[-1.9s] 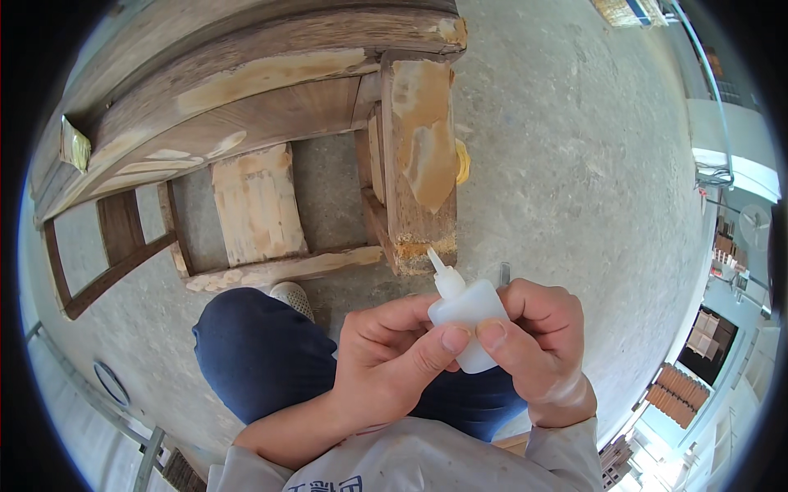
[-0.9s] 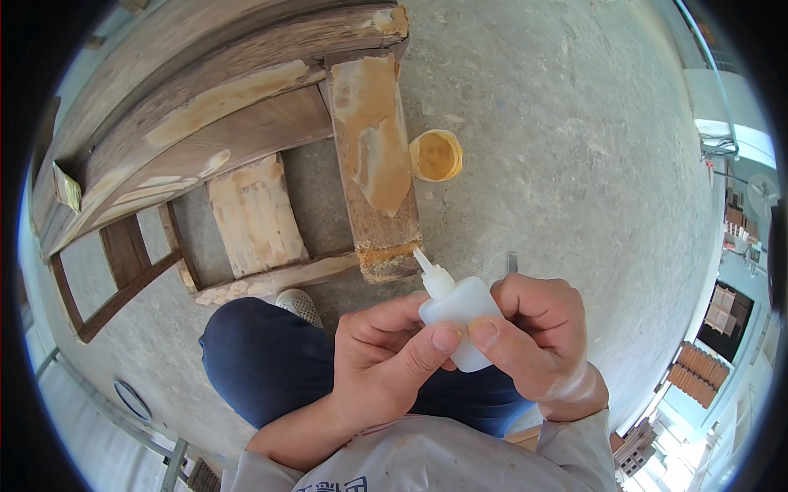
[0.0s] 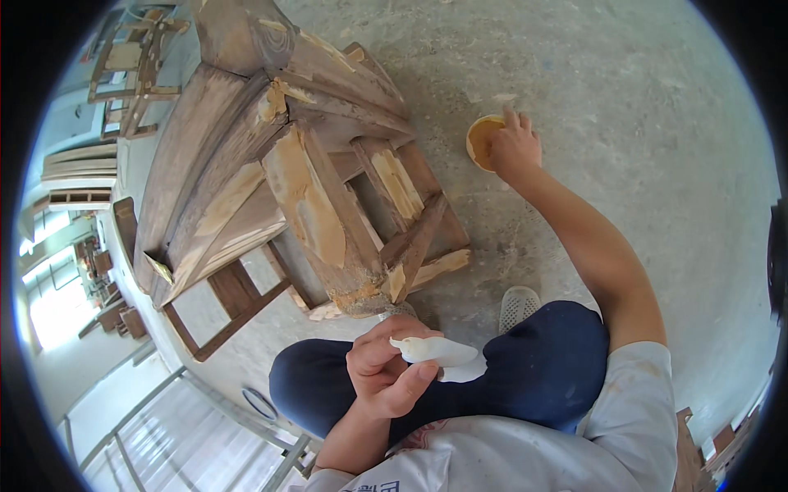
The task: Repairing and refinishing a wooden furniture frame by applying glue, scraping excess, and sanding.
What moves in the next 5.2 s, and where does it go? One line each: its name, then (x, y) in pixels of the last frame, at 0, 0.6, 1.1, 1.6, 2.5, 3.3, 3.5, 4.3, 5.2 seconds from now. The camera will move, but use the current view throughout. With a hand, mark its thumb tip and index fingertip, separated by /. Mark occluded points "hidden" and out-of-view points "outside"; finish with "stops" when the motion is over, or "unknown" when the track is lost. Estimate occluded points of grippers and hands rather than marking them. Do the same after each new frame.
white plastic glue bottle: (443, 357) (446, 358) (443, 360) (454, 280) (491, 141) stops
steel scraper with wooden handle: (608, 251) (608, 251) (608, 251) (608, 251) hidden (626, 276) (632, 203) (367, 425) (363, 389)
left hand: (436, 367)/(439, 341) (437, 371)/(440, 343) (438, 372)/(439, 345) (456, 310)/(454, 285) (460, 284)/(434, 256) (479, 297)/(402, 232) (467, 302)/(390, 245) (450, 326)/(397, 239) (437, 319)/(378, 234)
right hand: (494, 147)/(494, 141) (504, 144)/(499, 137) (505, 144)/(501, 138) (509, 170)/(507, 160) (530, 149)/(533, 134) (633, 273)/(634, 266) (648, 203)/(638, 202) (470, 322)/(488, 353) (457, 308)/(481, 336)

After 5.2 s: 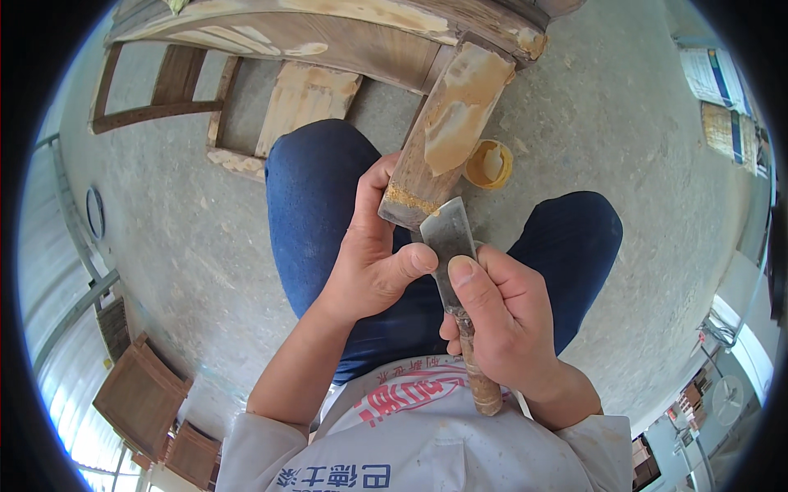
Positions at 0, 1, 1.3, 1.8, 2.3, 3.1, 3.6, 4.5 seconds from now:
steel scraper with wooden handle: (462, 305) (479, 306) (480, 298) (483, 302) (485, 298) (488, 305) (470, 275) (512, 237)
left hand: (443, 266)/(408, 155) (446, 264)/(415, 162) (449, 253)/(415, 161) (447, 251)/(415, 157) (449, 247)/(416, 161) (452, 262)/(420, 161) (448, 247)/(412, 157) (469, 253)/(420, 159)
right hand: (458, 269)/(452, 298) (466, 271)/(470, 304) (465, 258)/(470, 293) (470, 264)/(474, 298) (469, 262)/(485, 300) (472, 269)/(484, 306) (462, 251)/(481, 292) (498, 275)/(469, 217)

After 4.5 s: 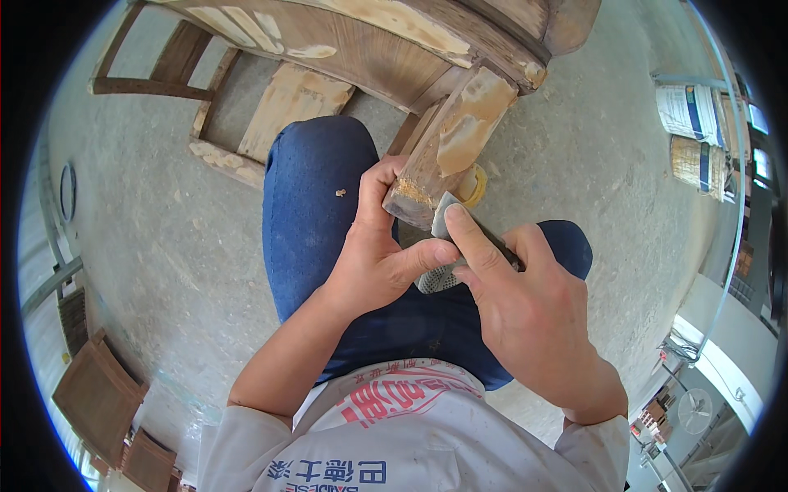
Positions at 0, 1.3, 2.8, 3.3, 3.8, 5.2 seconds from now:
steel scraper with wooden handle: (492, 246) (493, 264) (484, 249) (477, 237) (467, 228) (486, 245)
left hand: (459, 255)/(417, 166) (459, 264)/(419, 169) (454, 252)/(417, 172) (445, 237)/(416, 172) stops
right hand: (482, 278)/(462, 222) (474, 280)/(457, 224) (476, 272)/(453, 214) (467, 261)/(443, 204) (463, 259)/(441, 200) (467, 268)/(446, 211)

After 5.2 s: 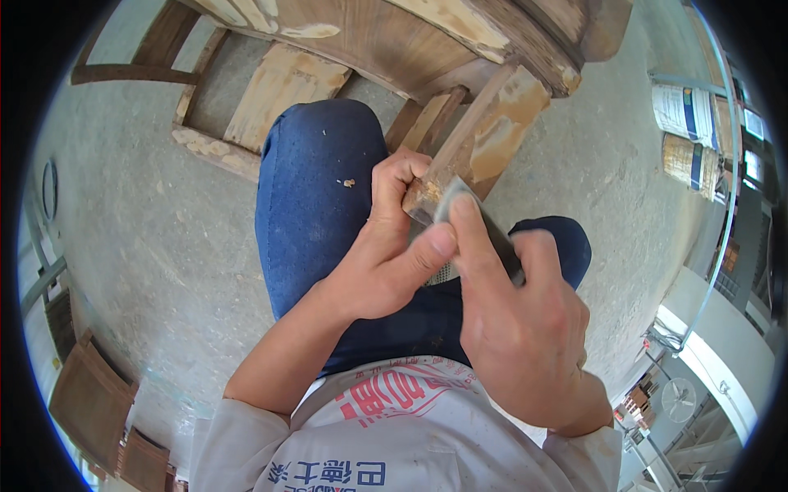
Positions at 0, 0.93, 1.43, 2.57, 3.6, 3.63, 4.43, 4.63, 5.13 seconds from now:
steel scraper with wooden handle: (502, 252) (528, 263) (511, 252) (509, 251) (505, 235) (503, 231) (505, 252) (503, 264) (506, 189)
left hand: (457, 243)/(431, 169) (466, 259)/(429, 158) (454, 243)/(428, 169) (456, 236)/(428, 171) (436, 192)/(430, 172) (436, 194)/(433, 173) (445, 223)/(415, 162) (475, 248)/(423, 161) (489, 247)/(420, 159)
right hand: (480, 274)/(464, 218) (494, 268)/(512, 212) (484, 270)/(467, 216) (491, 261)/(456, 206) (521, 241)/(507, 216) (519, 241)/(505, 218) (506, 238)/(498, 250) (492, 240)/(495, 261) (496, 197)/(495, 208)

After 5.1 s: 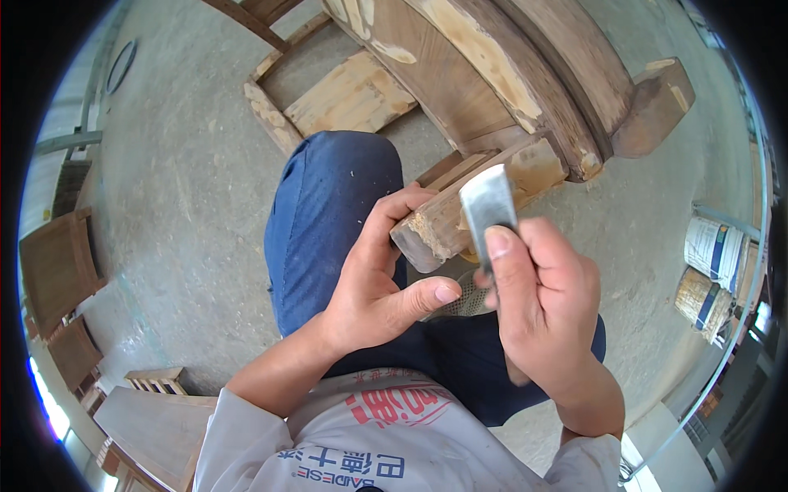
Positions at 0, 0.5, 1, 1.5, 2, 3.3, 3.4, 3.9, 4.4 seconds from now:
steel scraper with wooden handle: (500, 252) (446, 302) (493, 308) (504, 281) (503, 279) (489, 247) (540, 239) (438, 337) (437, 345)
left hand: (462, 298)/(436, 196) (452, 320)/(429, 198) (459, 319)/(432, 200) (489, 313)/(434, 198) (492, 311)/(430, 202) (475, 292)/(422, 198) (468, 302)/(416, 200) (423, 326)/(418, 198) (422, 329)/(422, 204)
right hand: (487, 255)/(483, 266) (457, 334)/(454, 272) (493, 323)/(489, 314) (525, 279)/(552, 302) (525, 274)/(554, 301) (525, 268)/(534, 266) (518, 285)/(520, 261) (433, 366)/(436, 303) (418, 371)/(435, 290)

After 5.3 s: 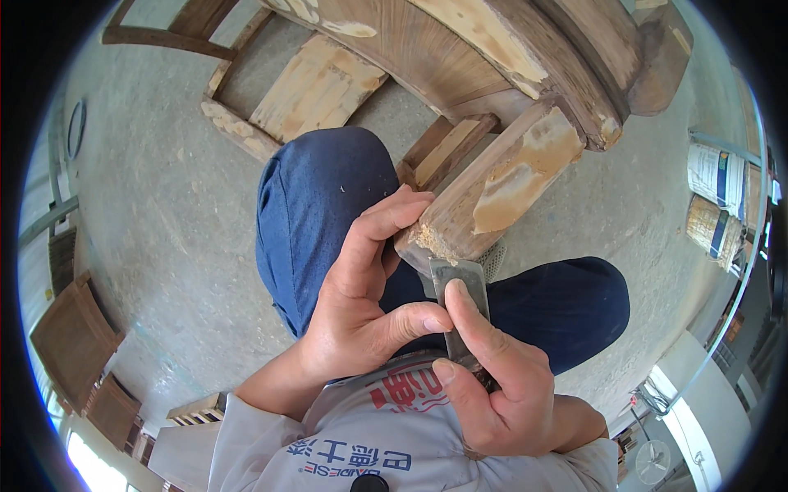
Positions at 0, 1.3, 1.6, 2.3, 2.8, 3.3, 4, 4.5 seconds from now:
steel scraper with wooden handle: (467, 338) (468, 297) (480, 343) (486, 287) (503, 303) (522, 288) (554, 246) (536, 212)
left hand: (454, 332)/(426, 203) (453, 319)/(430, 203) (452, 308)/(432, 202) (459, 273)/(441, 199) (471, 291)/(428, 187) (492, 307)/(443, 200) (499, 304)/(450, 205) (392, 263)/(349, 179)
right hand: (451, 369)/(450, 287) (457, 340)/(442, 260) (466, 356)/(450, 281) (470, 310)/(467, 192) (505, 333)/(488, 278) (510, 278)/(536, 307) (542, 230)/(582, 281) (551, 168)/(634, 187)

